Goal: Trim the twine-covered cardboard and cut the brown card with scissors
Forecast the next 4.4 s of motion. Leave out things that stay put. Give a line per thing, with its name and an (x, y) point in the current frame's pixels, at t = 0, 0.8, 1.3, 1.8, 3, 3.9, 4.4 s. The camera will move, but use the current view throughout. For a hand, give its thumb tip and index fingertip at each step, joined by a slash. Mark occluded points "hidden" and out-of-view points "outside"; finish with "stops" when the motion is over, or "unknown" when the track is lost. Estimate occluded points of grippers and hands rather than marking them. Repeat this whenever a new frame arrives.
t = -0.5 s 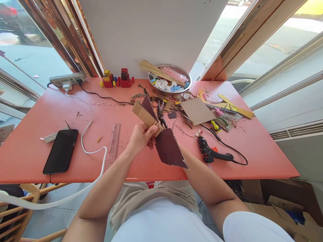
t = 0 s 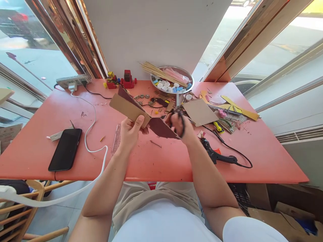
twine-covered cardboard with flowers: (144, 117) (134, 113) (138, 112) (136, 112) stops
black-handled scissors: (178, 116) (164, 132) (165, 134) (160, 134) (162, 130) (157, 132) (157, 134)
left hand: (148, 113)/(142, 123) (136, 105)/(135, 118) (143, 109)/(140, 119) (145, 111)/(139, 123) (143, 111)/(138, 123) (142, 113)/(138, 124) (144, 114)/(139, 124)
right hand: (165, 113)/(167, 121) (158, 133)/(164, 142) (153, 138)/(165, 142) (153, 135)/(153, 143) (160, 131)/(155, 140) (160, 137)/(149, 138) (159, 139)/(149, 145)

